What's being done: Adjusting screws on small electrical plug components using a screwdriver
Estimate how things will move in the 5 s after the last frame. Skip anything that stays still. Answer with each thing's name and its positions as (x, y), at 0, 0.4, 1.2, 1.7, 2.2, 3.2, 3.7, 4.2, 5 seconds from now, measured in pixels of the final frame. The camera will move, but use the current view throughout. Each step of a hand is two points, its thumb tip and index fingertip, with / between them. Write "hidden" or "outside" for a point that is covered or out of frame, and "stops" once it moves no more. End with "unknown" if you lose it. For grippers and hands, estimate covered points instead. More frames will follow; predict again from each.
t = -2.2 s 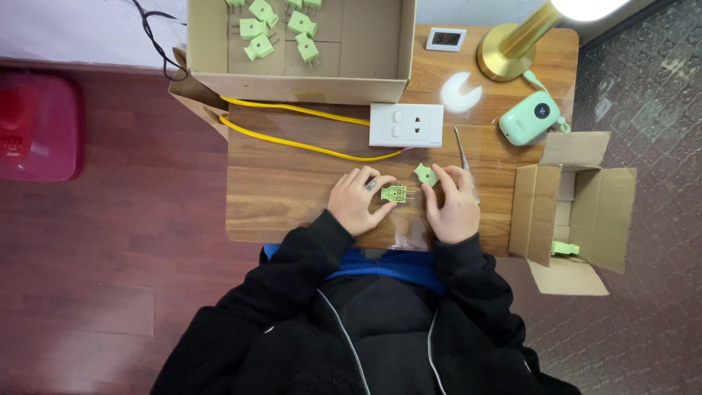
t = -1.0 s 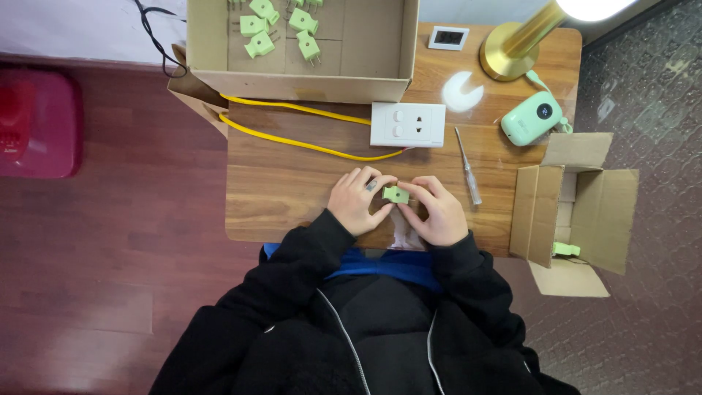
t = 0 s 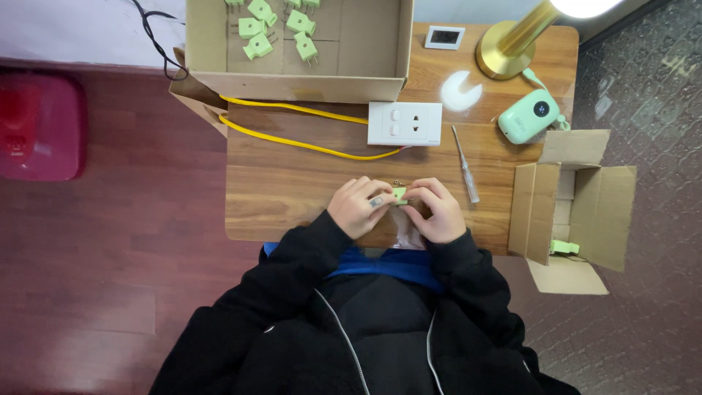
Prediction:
light green plug body with metal prongs: (397, 196) (395, 199) (397, 198) (399, 197) (397, 198) (391, 166) stops
light green plug cover: (397, 195) (395, 198) (397, 197) (399, 196) (397, 197) (391, 166) stops
left hand: (390, 203)/(393, 199) (395, 183)/(395, 176) (394, 189)/(386, 185) (396, 205)/(391, 197) (392, 206)/(391, 195) (382, 174)/(388, 165) (390, 178)/(389, 169) (394, 183)/(394, 175) (391, 177)/(390, 169)
right hand: (402, 203)/(403, 197) (403, 202)/(406, 188) (401, 203)/(404, 187) (400, 202)/(403, 187) (400, 202)/(405, 187) (404, 186)/(407, 184) (405, 182)/(407, 187) (399, 175)/(400, 179) (465, 182)/(480, 183)

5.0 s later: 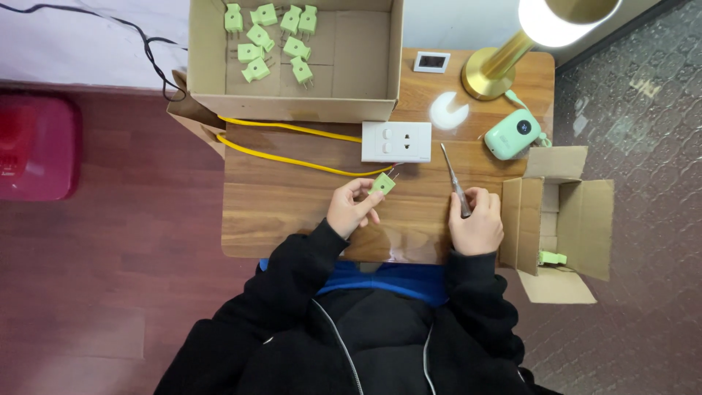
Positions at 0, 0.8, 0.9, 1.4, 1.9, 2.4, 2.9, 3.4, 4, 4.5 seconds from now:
clear-handled screwdriver: (454, 180) (417, 216) (417, 215) (416, 213) (414, 209) (415, 209) (414, 207) (414, 209) (417, 211) (411, 208)
right hand: (453, 196)/(468, 196) (429, 229)/(423, 222) (429, 229)/(421, 223) (432, 227)/(422, 223) (424, 215)/(417, 198) (428, 214)/(418, 199) (428, 217)/(427, 212) (419, 220)/(422, 210) (419, 218)/(421, 203) (421, 217)/(416, 208)

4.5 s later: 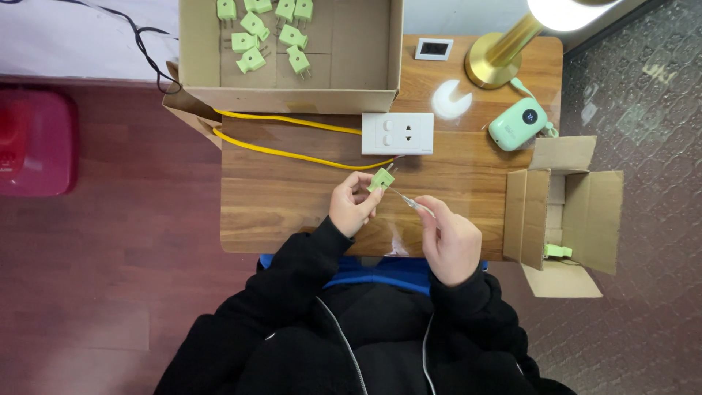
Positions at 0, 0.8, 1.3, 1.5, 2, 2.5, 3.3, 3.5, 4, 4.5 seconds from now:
light green plug body with metal prongs: (381, 180) (378, 178) (380, 179) (379, 180) (379, 179) (381, 179) (381, 178) (380, 178) (380, 178) (399, 163)
light green plug cover: (381, 180) (380, 179) (381, 179) (380, 180) (381, 180) (382, 179) (382, 179) (382, 178) (379, 178) (392, 156)
clear-handled screwdriver: (412, 203) (392, 194) (407, 203) (408, 200) (404, 195) (413, 194) (445, 177) (444, 179) (423, 118) (423, 118)
left hand: (381, 189)/(379, 182) (379, 187)/(378, 180) (379, 188)/(378, 180) (379, 188)/(377, 181) (379, 189)/(378, 181) (381, 189)/(378, 180) (380, 187)/(378, 178) (380, 187)/(378, 178) (376, 183)/(376, 178) (393, 171)/(390, 151)
right hand: (422, 211)/(417, 202) (419, 212)/(428, 215) (418, 215)/(422, 212) (420, 213)/(423, 211) (421, 208)/(427, 210) (430, 203)/(438, 203) (454, 192)/(463, 188) (451, 194)/(462, 189) (453, 183)/(463, 175) (415, 140)/(417, 131)

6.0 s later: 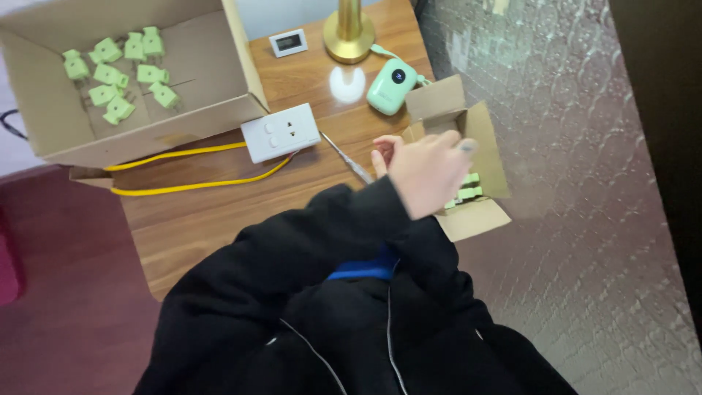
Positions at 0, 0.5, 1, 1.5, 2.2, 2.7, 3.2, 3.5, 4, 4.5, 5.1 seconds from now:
clear-handled screwdriver: (350, 162) (350, 162) (350, 162) (350, 162) (350, 162) (350, 162) (350, 162) (350, 162) (431, 218) (402, 229) (386, 223)
light green two-prong plug: (163, 94) (163, 94) (163, 94) (163, 94) (163, 94) (339, 173) (364, 223) (365, 232) stops
left hand: (452, 170)/(434, 156) (309, 180)/(311, 172) (329, 193)/(332, 187) (292, 89)/(295, 86) (291, 101)/(296, 94) (335, 181)/(336, 163) (361, 230)/(363, 224) (371, 242)/(369, 221) (372, 243)/(367, 226) stops
right hand: (374, 153)/(375, 144) (425, 168)/(428, 159) (428, 181)/(431, 172) (439, 202)/(441, 195) (438, 208)/(440, 202) (435, 208)/(436, 202) (436, 212)/(437, 205) (435, 219)/(438, 213) (437, 224)/(447, 231) (403, 224)/(416, 223) (378, 219)/(389, 216)

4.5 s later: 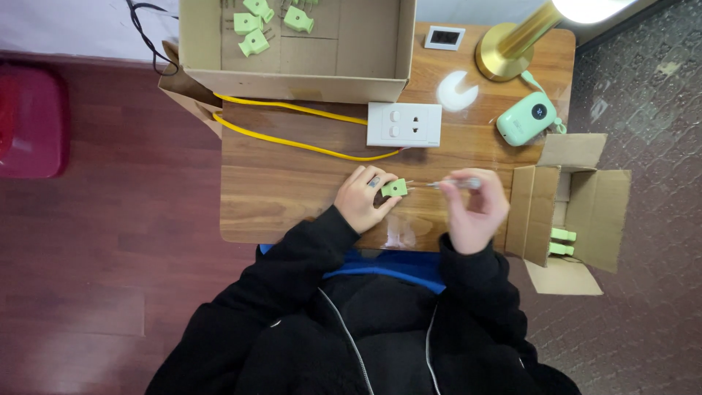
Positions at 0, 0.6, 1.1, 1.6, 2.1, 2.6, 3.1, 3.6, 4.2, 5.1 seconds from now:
clear-handled screwdriver: hidden hidden (426, 169) (442, 222) (487, 244) (493, 252) (494, 247) (492, 243) (468, 245) (471, 228)
right hand: (442, 178)/(456, 177) (415, 173)/(427, 170) (408, 174)/(405, 183) (406, 187)/(412, 177) (408, 189)/(417, 180) (405, 195)/(416, 184) (407, 193)/(418, 183) (407, 195)/(418, 185) (405, 198)/(415, 188) (419, 186)/(404, 185)

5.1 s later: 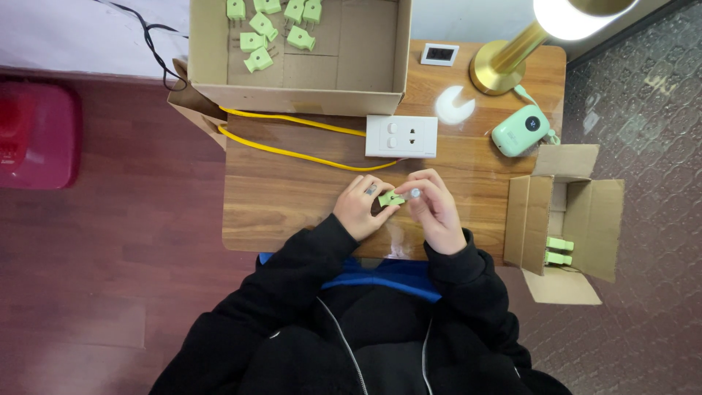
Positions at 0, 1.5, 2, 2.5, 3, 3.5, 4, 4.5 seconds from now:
clear-handled screwdriver: (406, 195) (407, 200) (408, 192) (407, 194) (406, 193) (459, 190) (469, 174) (461, 171)
right hand: (413, 194)/(399, 192) (397, 207)/(408, 187) (420, 191)/(400, 176) (408, 194)/(399, 189) (400, 194)/(401, 184) (457, 189)/(464, 183) (469, 185)/(477, 183) (461, 190)/(464, 181)

